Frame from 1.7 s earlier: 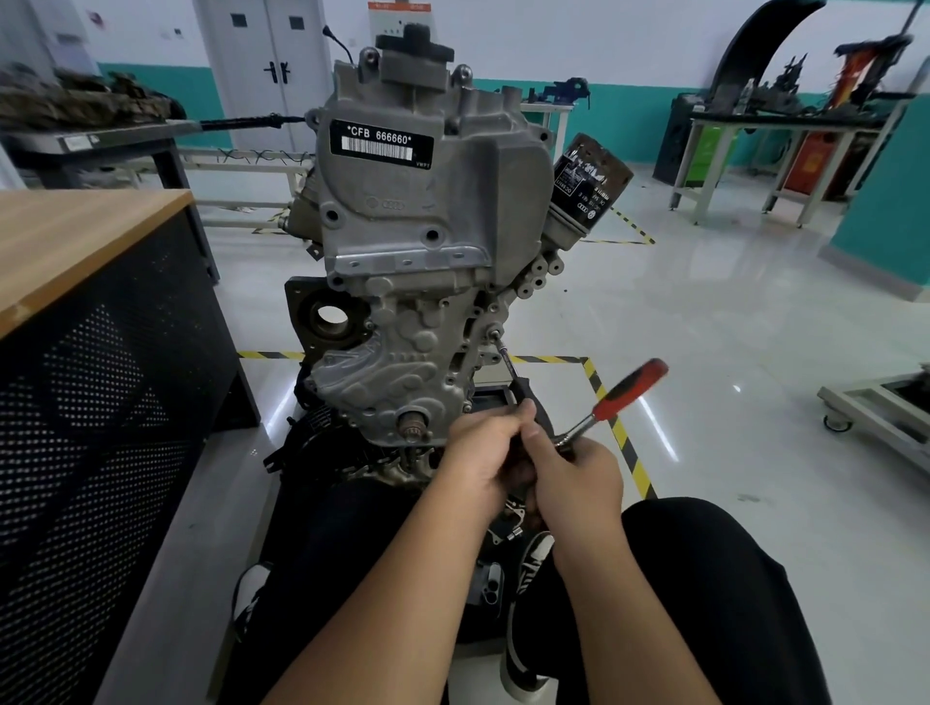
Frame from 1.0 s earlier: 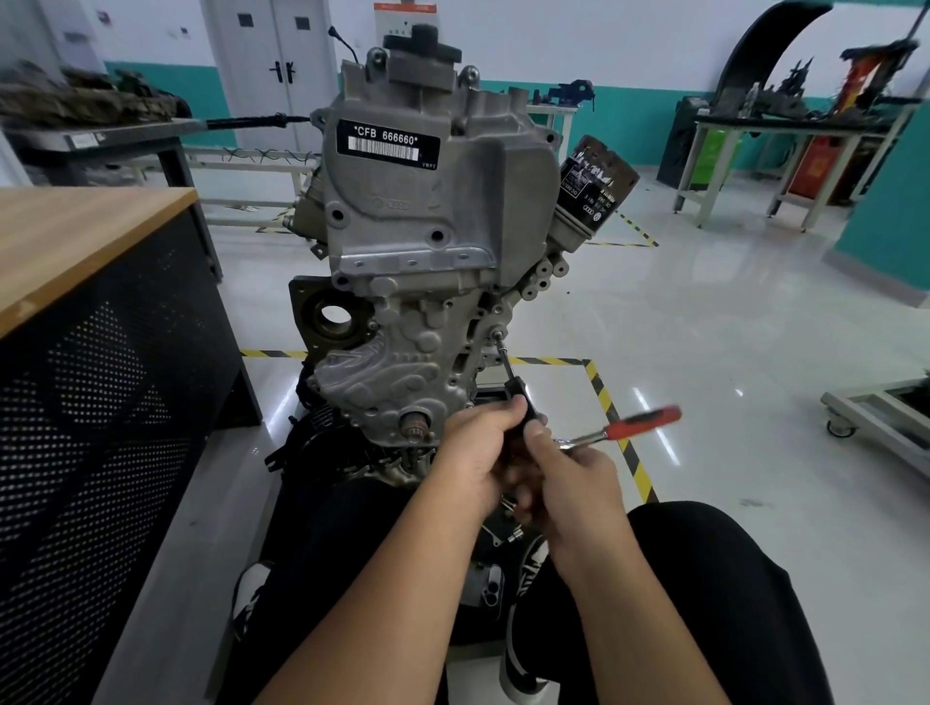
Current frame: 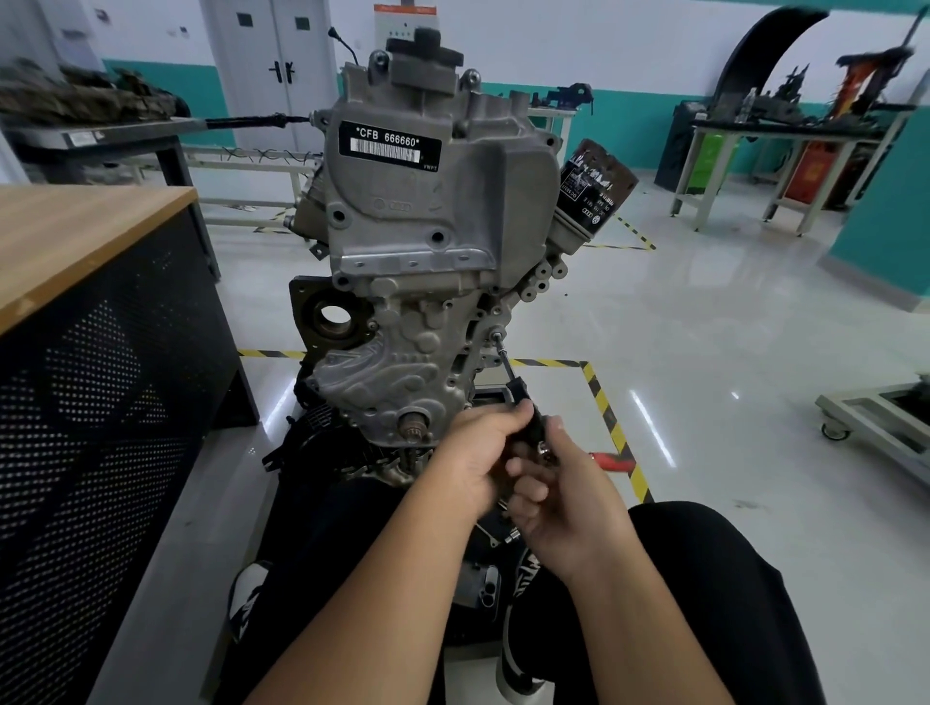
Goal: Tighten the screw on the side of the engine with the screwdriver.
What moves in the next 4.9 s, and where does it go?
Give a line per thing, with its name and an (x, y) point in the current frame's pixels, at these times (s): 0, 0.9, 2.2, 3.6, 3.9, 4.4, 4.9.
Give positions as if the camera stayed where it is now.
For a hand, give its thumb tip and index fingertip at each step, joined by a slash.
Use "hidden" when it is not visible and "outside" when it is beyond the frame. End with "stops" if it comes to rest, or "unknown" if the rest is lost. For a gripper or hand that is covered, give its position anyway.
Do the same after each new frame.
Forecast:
red-handled ratchet wrench: (599, 461) (584, 403) (565, 411) (594, 457) (595, 466) (610, 437) (600, 469)
right hand: (542, 417)/(512, 449) (507, 438)/(526, 429) (505, 445)/(518, 459) (517, 435)/(501, 454) (526, 427)/(498, 445) (522, 433)/(511, 461) (537, 417)/(507, 438)

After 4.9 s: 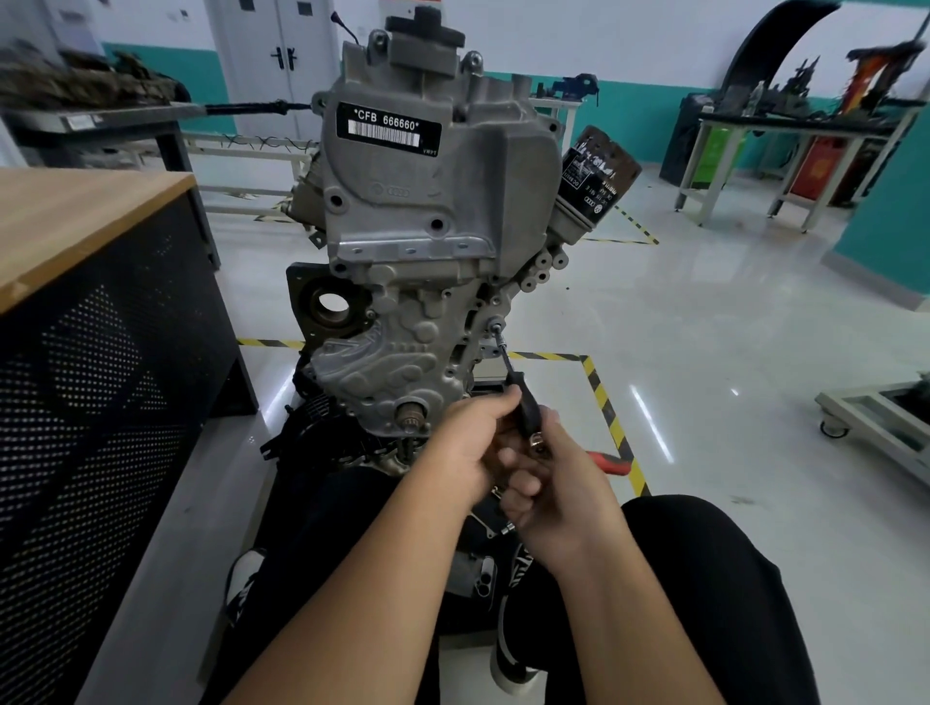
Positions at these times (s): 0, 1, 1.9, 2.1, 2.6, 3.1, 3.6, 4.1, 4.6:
red-handled ratchet wrench: (597, 461) (564, 414) (605, 432) (609, 428) (590, 424) (595, 454) (587, 417) (546, 399) (530, 396)
right hand: (535, 408)/(504, 429) (506, 437)/(512, 465) (532, 412)/(503, 441) (520, 415)/(504, 451) (517, 419)/(503, 441) (544, 403)/(511, 445) (512, 425)/(506, 446) (506, 416)/(525, 441) (503, 422)/(530, 436)

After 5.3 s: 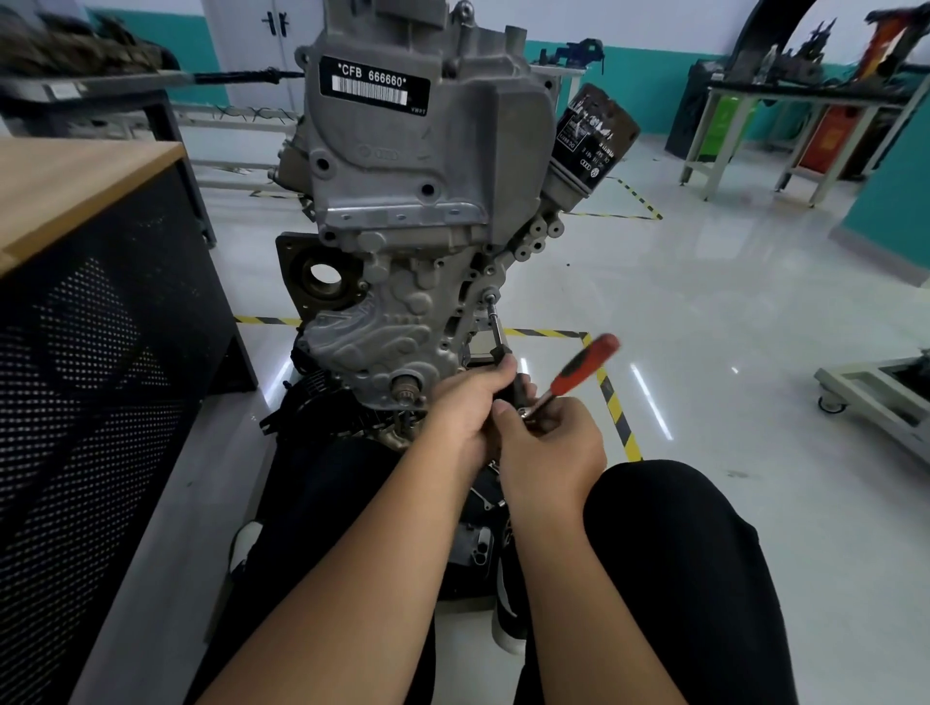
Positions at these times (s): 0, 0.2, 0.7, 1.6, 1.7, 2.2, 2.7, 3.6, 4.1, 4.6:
red-handled ratchet wrench: (562, 384) (592, 412) (594, 385) (570, 359) (594, 404) (587, 374) (589, 358) (610, 375) (544, 385) (604, 398)
left hand: (519, 365)/(523, 380) (508, 366)/(536, 381) (518, 365)/(537, 378) (521, 358)/(534, 378) (510, 362)/(525, 374) (522, 365)/(535, 378) (526, 363)/(540, 381) (523, 366)/(538, 373) (527, 380)/(537, 382) (523, 362)/(546, 388)
right hand: (503, 398)/(519, 412) (532, 388)/(520, 414) (514, 389)/(530, 392) (506, 384)/(529, 394) (523, 382)/(523, 395) (510, 390)/(533, 395) (519, 379)/(535, 404) (550, 373)/(541, 413) (519, 395)/(522, 386) (535, 395)/(529, 404)

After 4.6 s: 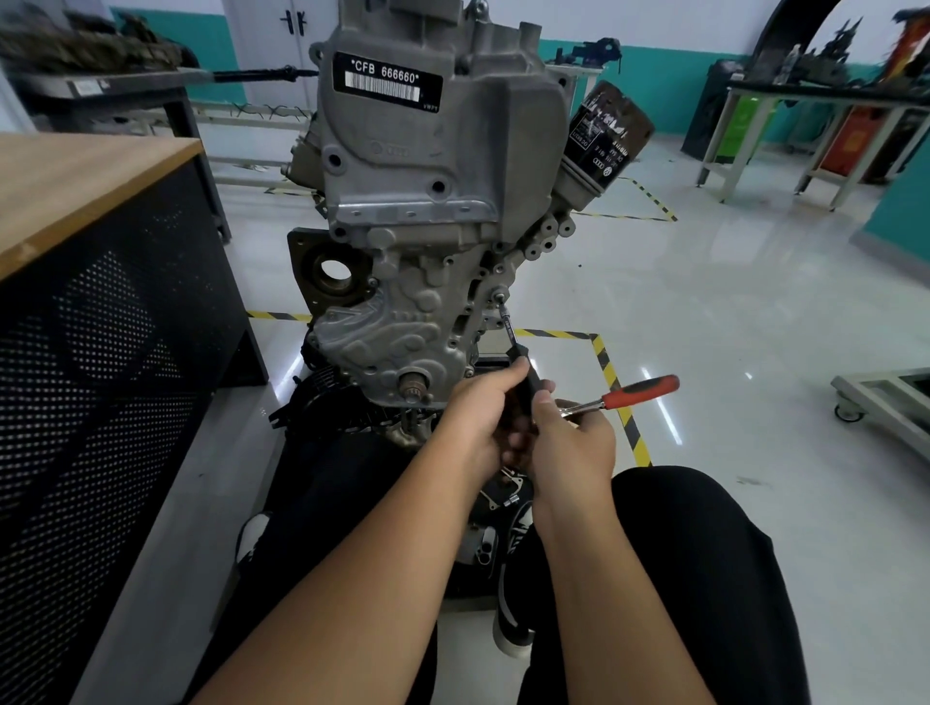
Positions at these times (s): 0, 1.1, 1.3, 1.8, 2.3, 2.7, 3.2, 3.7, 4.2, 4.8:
red-handled ratchet wrench: (612, 400) (611, 395) (602, 423) (599, 451) (614, 390) (616, 380) (605, 406) (611, 385) (598, 362) (616, 386)
left hand: (530, 362)/(553, 388) (529, 370)/(545, 385) (535, 361)/(550, 387) (527, 370)/(542, 386) (533, 371)/(534, 380) (531, 371)/(536, 372) (534, 359)/(538, 389) (529, 368)/(544, 385) (535, 372)/(537, 378) (532, 375)/(539, 378)
right hand: (542, 395)/(536, 404) (530, 396)/(536, 400) (547, 383)/(530, 382) (538, 394)/(518, 385) (532, 390)/(532, 420) (533, 380)/(536, 415) (556, 381)/(531, 418) (521, 394)/(540, 412) (524, 387)/(539, 411) (535, 388)/(538, 420)

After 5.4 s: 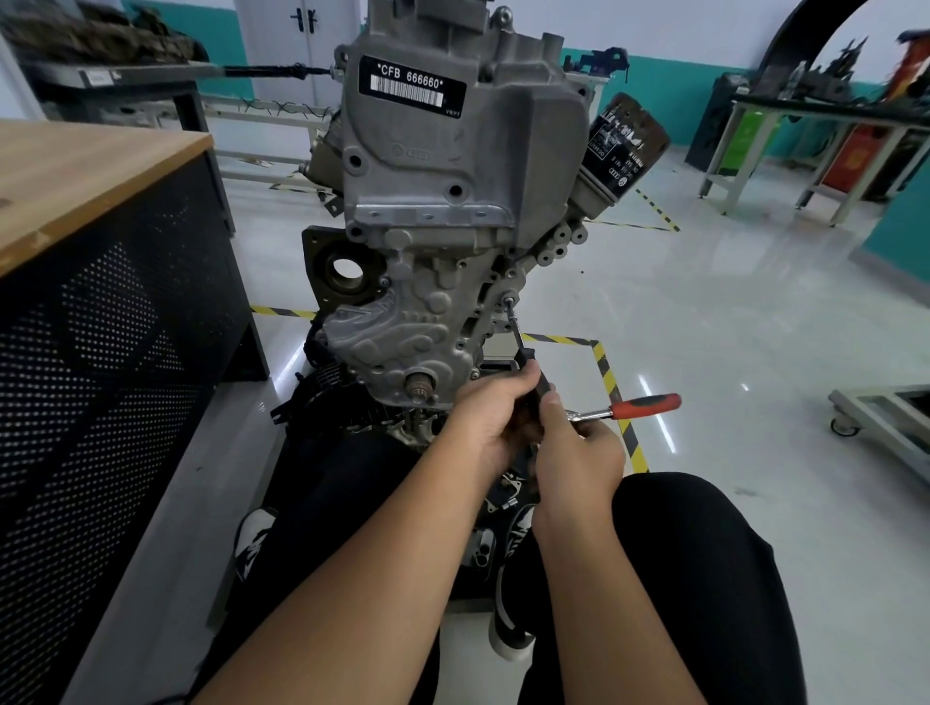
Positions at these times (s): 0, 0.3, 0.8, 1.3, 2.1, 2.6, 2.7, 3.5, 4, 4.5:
red-handled ratchet wrench: (618, 411) (608, 379) (620, 406) (590, 364) (621, 411) (580, 382) (597, 375) (607, 454) (582, 378) (595, 429)
right hand: (548, 391)/(544, 416) (527, 396)/(545, 402) (555, 380)/(538, 416) (536, 385)/(540, 415) (553, 387)/(533, 430) (522, 398)/(543, 425) (530, 387)/(537, 426) (539, 391)/(524, 384) (550, 377)/(555, 397) (534, 393)/(522, 389)

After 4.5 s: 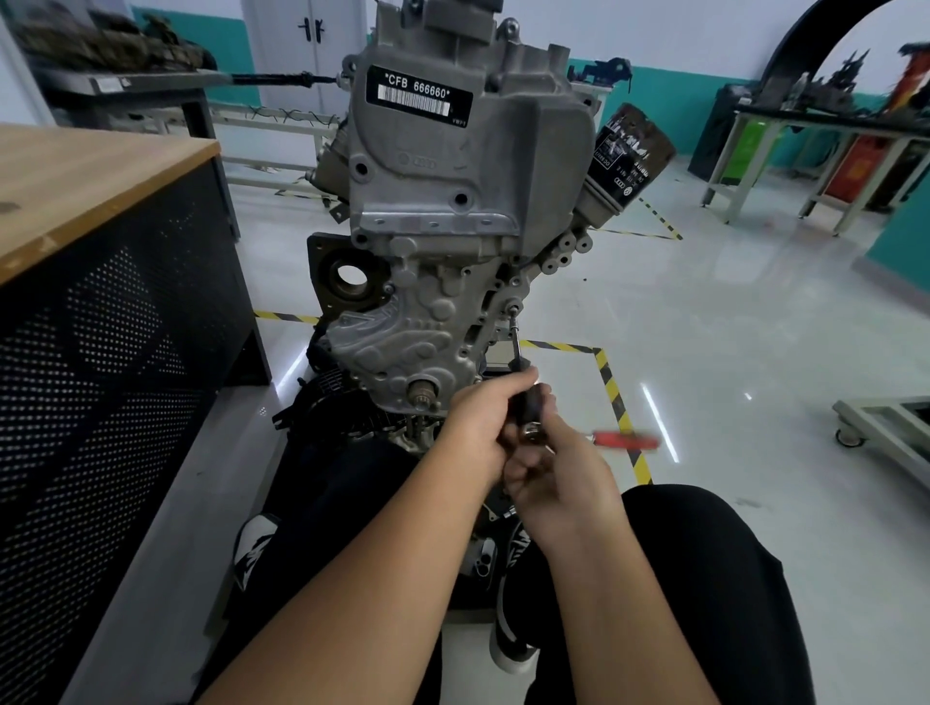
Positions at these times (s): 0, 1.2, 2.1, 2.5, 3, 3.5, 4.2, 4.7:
red-handled ratchet wrench: (600, 439) (617, 451) (621, 401) (611, 418) (555, 445) (619, 423) (569, 442) (618, 394)
black-handled screwdriver: (522, 369) (535, 370) (532, 367) (526, 368) (527, 368) (529, 374) (538, 374) (540, 375)
left hand: (544, 378)/(549, 391) (548, 381)/(552, 395) (550, 381)/(550, 393) (549, 379)/(552, 395) (543, 382)/(548, 392) (544, 388)/(549, 392) (546, 393)/(542, 393) (538, 397)/(541, 392)
right hand: (539, 402)/(527, 398) (562, 401)/(540, 410) (551, 396)/(549, 409) (543, 396)/(535, 399) (548, 403)/(534, 392) (547, 408)/(536, 422) (562, 409)/(541, 418) (552, 406)/(562, 422)

